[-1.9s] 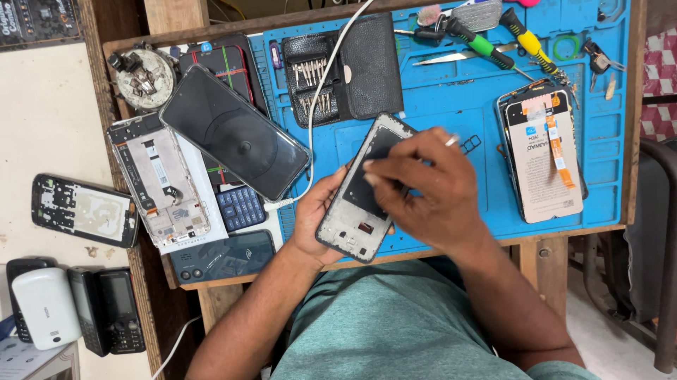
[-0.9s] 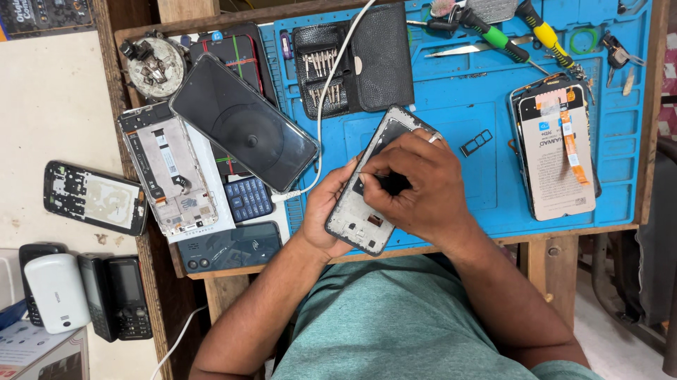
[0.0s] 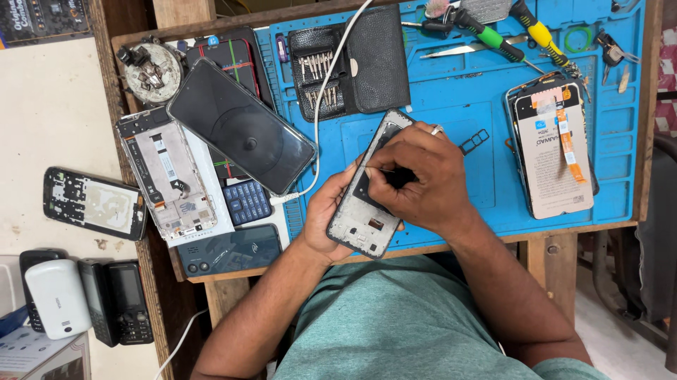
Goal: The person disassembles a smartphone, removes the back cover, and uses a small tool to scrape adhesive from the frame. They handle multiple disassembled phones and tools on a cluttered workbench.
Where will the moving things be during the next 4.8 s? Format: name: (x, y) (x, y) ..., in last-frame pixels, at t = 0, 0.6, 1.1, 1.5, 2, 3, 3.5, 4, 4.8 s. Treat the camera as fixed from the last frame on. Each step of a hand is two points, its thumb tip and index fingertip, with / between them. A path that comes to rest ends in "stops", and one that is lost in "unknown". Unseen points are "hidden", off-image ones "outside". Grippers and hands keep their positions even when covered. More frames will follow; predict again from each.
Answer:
gray and black smartphone frame: (381, 185) (378, 188) (381, 192) (383, 188) (383, 189) (384, 191) (384, 193) (381, 192) (380, 211)
small black scraping tool: (396, 175) (401, 166) (411, 149) (417, 155) (414, 155) (414, 155) (417, 157) (411, 152) (418, 151)
left hand: (348, 166)/(387, 158) (348, 169)/(389, 161) (352, 168)/(394, 165) (353, 169)/(393, 156) (352, 169)/(393, 157) (356, 168)/(395, 156) (357, 170)/(396, 157) (353, 171)/(391, 160) (357, 158)/(403, 156)
right hand: (373, 171)/(378, 162) (377, 154)/(383, 152) (387, 139)/(393, 138) (390, 146)/(394, 140) (388, 147)/(393, 141) (389, 147)/(392, 141) (391, 148)/(394, 143) (388, 141)/(393, 137) (391, 147)/(397, 138)

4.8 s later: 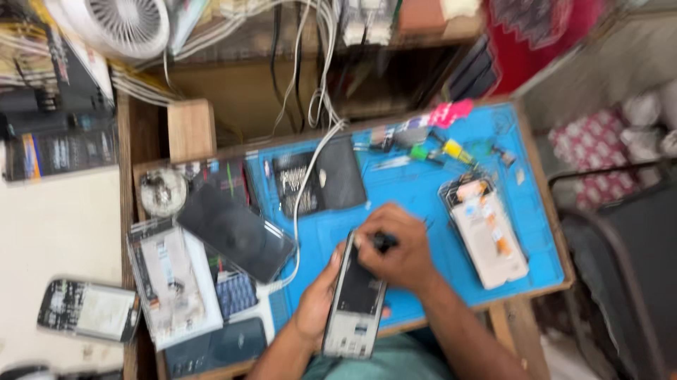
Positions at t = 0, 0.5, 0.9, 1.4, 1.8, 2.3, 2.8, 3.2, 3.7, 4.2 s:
gray and black smartphone frame: (359, 297) (363, 290) (370, 271) (358, 268) (353, 267) (356, 289) (352, 292) stops
small black scraping tool: (382, 241) (386, 241) (401, 229) (383, 229) (381, 235) (378, 243) (376, 254) stops
left hand: (334, 250)/(373, 245) (342, 242)/(369, 219) (355, 224)/(383, 206) (330, 222)/(366, 200) (311, 224)/(345, 196) (337, 248)/(365, 227) (333, 251)/(363, 230) stops
right hand: (360, 239)/(363, 232) (367, 235)/(371, 227) (380, 222)/(383, 212) (364, 223)/(367, 212) (376, 221)/(375, 214) (358, 238)/(358, 229) (355, 251)/(357, 245) stops

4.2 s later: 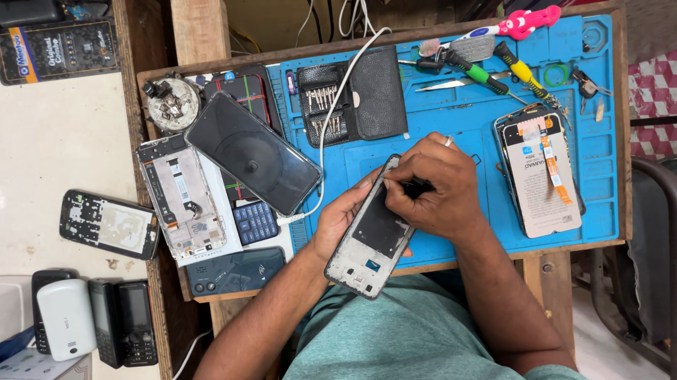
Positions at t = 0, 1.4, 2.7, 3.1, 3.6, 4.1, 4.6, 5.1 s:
small black scraping tool: (414, 187) (409, 182) (412, 188) (405, 199) (408, 190) (411, 195) (411, 190) (403, 201)
left hand: (365, 182)/(398, 162) (359, 183)/(392, 166) (362, 183)/(396, 164) (362, 181)/(398, 162) (359, 184)/(395, 177) (355, 182)/(392, 167) (356, 183)/(394, 163) (356, 184)/(394, 174)
right hand: (389, 182)/(395, 177) (385, 172)/(393, 171) (390, 178)/(396, 175) (379, 191)/(387, 188) (383, 180)/(391, 179) (385, 181)/(386, 173) (383, 179)/(388, 173) (379, 195)/(380, 188)

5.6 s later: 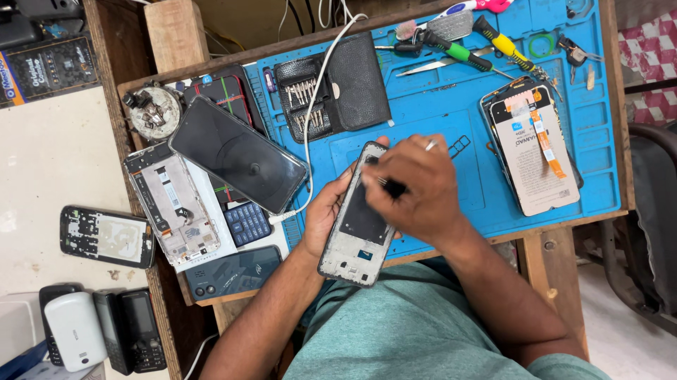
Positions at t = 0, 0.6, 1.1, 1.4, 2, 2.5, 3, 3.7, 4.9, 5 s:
small black scraping tool: (391, 187) (390, 193) (390, 199) (390, 199) (372, 235) (379, 217) (378, 220) (379, 218) (375, 229) (379, 217)
right hand: (366, 178)/(370, 173) (365, 188)/(368, 183) (363, 194)/(367, 189) (361, 196)/(364, 192) (349, 223)/(350, 220) (355, 214)/(356, 208) (351, 214)/(353, 210) (354, 216)/(356, 209) (350, 224)/(349, 218) (351, 218)/(352, 212)

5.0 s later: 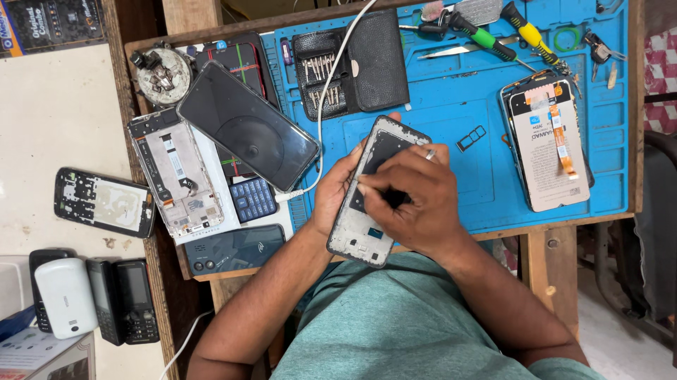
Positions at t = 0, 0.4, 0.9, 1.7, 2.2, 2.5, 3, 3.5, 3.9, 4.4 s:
small black scraping tool: (390, 195) (387, 204) (372, 225) (383, 212) (381, 206) (384, 206) (382, 209) (380, 206) (383, 202) (381, 210)
right hand: (362, 195)/(364, 188) (360, 202)/(362, 195) (347, 217)/(349, 212) (357, 211)/(359, 203) (356, 198)/(362, 194) (359, 200)/(363, 195) (357, 206)/(361, 201) (356, 199)/(360, 194) (358, 194)/(361, 191) (355, 205)/(359, 201)

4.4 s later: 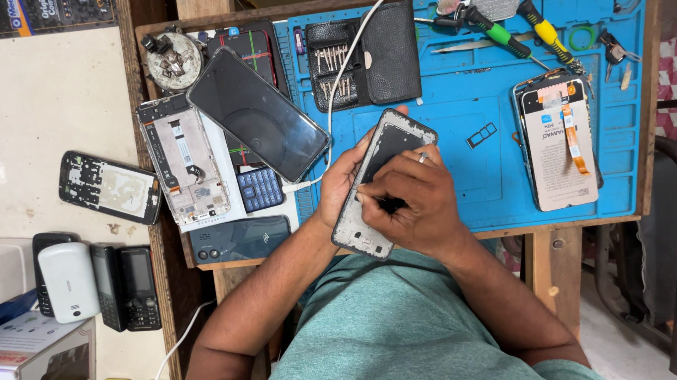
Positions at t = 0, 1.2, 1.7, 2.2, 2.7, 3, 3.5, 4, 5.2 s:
small black scraping tool: (389, 203) (389, 200) (387, 198) (387, 206) (385, 214) (388, 205) (393, 205) (391, 199) (384, 216)

